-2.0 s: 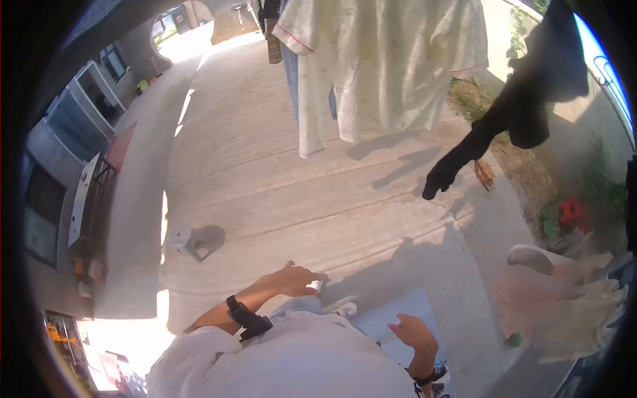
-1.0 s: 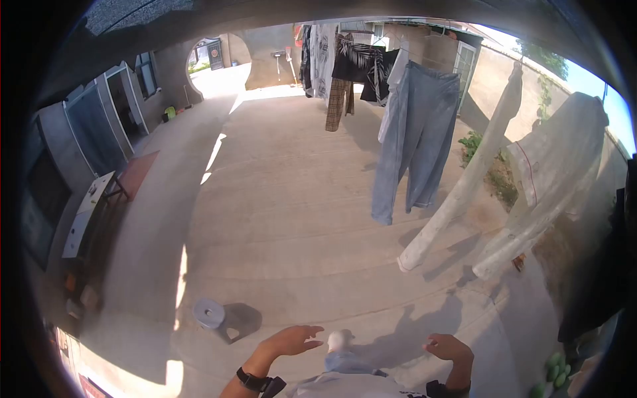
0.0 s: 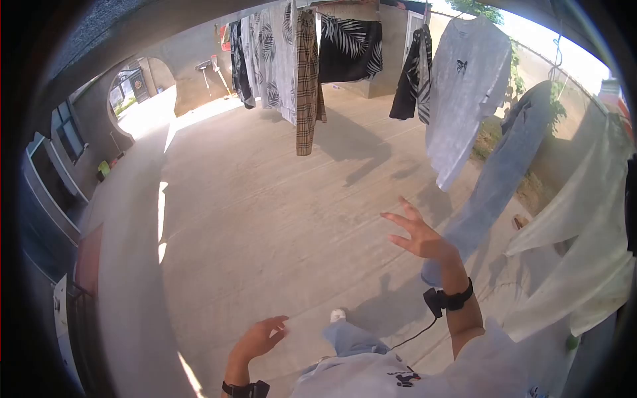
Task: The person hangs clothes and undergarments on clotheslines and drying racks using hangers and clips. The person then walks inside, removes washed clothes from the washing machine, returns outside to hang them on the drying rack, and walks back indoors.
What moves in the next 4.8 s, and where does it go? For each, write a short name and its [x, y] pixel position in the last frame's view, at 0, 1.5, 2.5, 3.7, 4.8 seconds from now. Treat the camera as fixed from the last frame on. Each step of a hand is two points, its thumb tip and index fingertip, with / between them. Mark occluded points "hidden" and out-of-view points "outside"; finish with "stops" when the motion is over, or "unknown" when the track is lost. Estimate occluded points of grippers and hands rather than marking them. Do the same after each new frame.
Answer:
black and white leaf-print cloth: [413, 76] [391, 174] [310, 368] hidden hidden
black and white leaf-print cloth: [349, 49] [352, 58] [371, 291] hidden hidden
left hand: [284, 328]/[285, 318] [345, 124]/[347, 120] [413, 260]/[409, 248] unknown
right hand: [391, 241]/[385, 217] [356, 225]/[361, 222] [315, 394]/outside unknown

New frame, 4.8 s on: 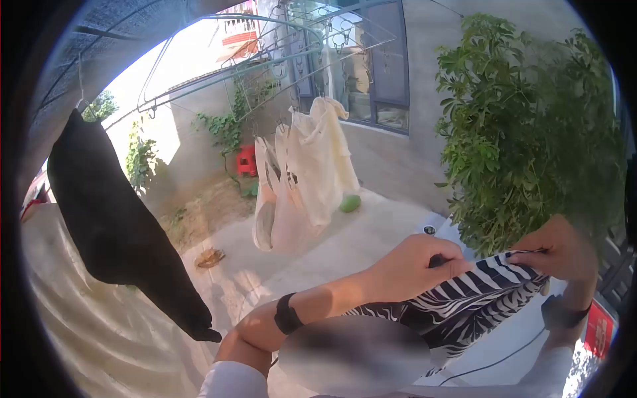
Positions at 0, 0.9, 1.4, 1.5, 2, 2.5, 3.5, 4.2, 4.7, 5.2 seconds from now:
black and white leaf-print cloth: [473, 301] [380, 151] [371, 152] [369, 152] [369, 157] [363, 116] stops
black and white leaf-print cloth: [376, 312] [343, 216] [332, 231] [332, 230] [339, 220] [342, 203] [445, 191] [414, 171] [368, 179] [358, 178]
left hand: [468, 266]/[449, 270] [335, 88]/[335, 93] [338, 107]/[336, 108] [336, 107]/[333, 107] [308, 92]/[317, 107] [324, 103]/[307, 111] [424, 180]/[419, 188] [395, 94]/[398, 104] [362, 87]/[349, 89] [338, 89]/[333, 99]
right hand: [517, 259]/[519, 255] [334, 78]/[337, 72] [338, 76]/[345, 85] [337, 76]/[345, 85] [352, 95]/[351, 92] [341, 161]/[346, 169] [471, 116]/[456, 113] [451, 92]/[451, 75] [366, 108]/[361, 107] [343, 79]/[339, 74]

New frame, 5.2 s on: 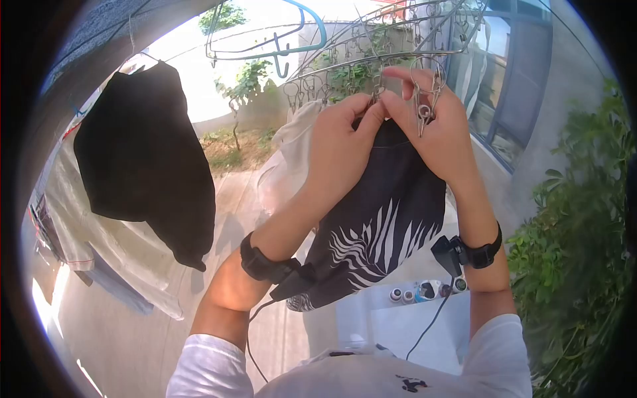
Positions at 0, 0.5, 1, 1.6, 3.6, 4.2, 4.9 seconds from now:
black and white leaf-print cloth: [378, 219] [372, 219] [371, 226] [427, 251] hidden hidden hidden
left hand: [384, 104]/[380, 114] [371, 132]/[371, 129] [373, 124]/[370, 115] [364, 350]/[384, 331] unknown
right hand: [392, 94]/[396, 82] [394, 93]/[384, 94] [391, 110]/[390, 115] [446, 288]/[427, 251] unknown

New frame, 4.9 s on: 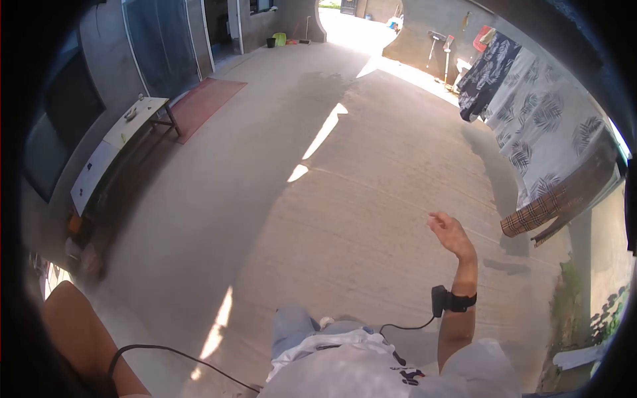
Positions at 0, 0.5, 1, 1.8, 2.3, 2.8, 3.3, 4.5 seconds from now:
right hand: [431, 218]/[432, 212] [375, 226]/[378, 229] [340, 122]/[340, 125] [275, 21]/[271, 22] [257, 20]/[256, 23] [261, 22]/[260, 23] [250, 28]/[251, 29] [230, 29]/[230, 30]

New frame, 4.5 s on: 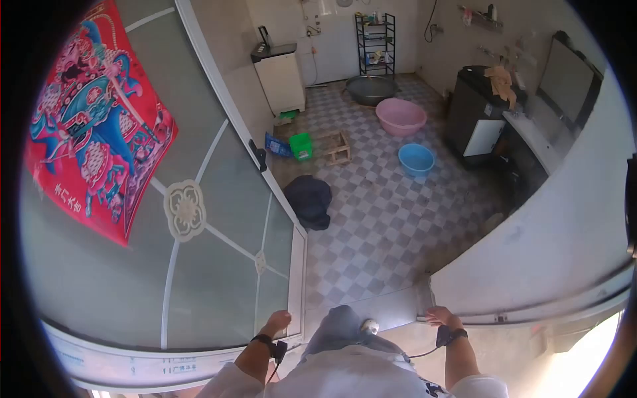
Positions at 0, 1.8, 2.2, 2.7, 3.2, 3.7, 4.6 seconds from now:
left hand: [289, 317]/[287, 317] [313, 109]/[313, 111] [326, 65]/[327, 66] [298, 55]/[298, 57] [295, 50]/[291, 46] [288, 46]/[282, 46] [267, 46]/[266, 49]
right hand: [428, 309]/[427, 309] [409, 109]/[411, 110] [393, 92]/[394, 94] [352, 53]/[352, 54] [331, 36]/[331, 37] [298, 39]/[298, 40] [291, 43]/[294, 44]

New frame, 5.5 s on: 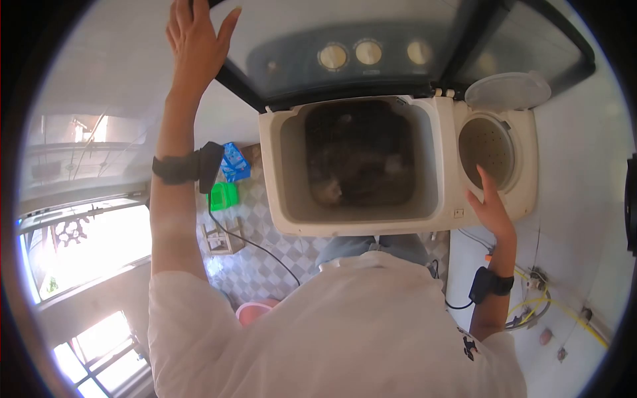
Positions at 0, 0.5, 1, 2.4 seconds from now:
small pale wet garment: [327, 190] hidden hidden [460, 173]
left hand: [238, 11]/outside [359, 117]/[362, 88] [369, 132]/[368, 116] [474, 166]/[473, 164]
right hand: [469, 189]/[481, 164] [476, 185]/[482, 180] [478, 184]/[479, 180] [481, 188]/[485, 184]

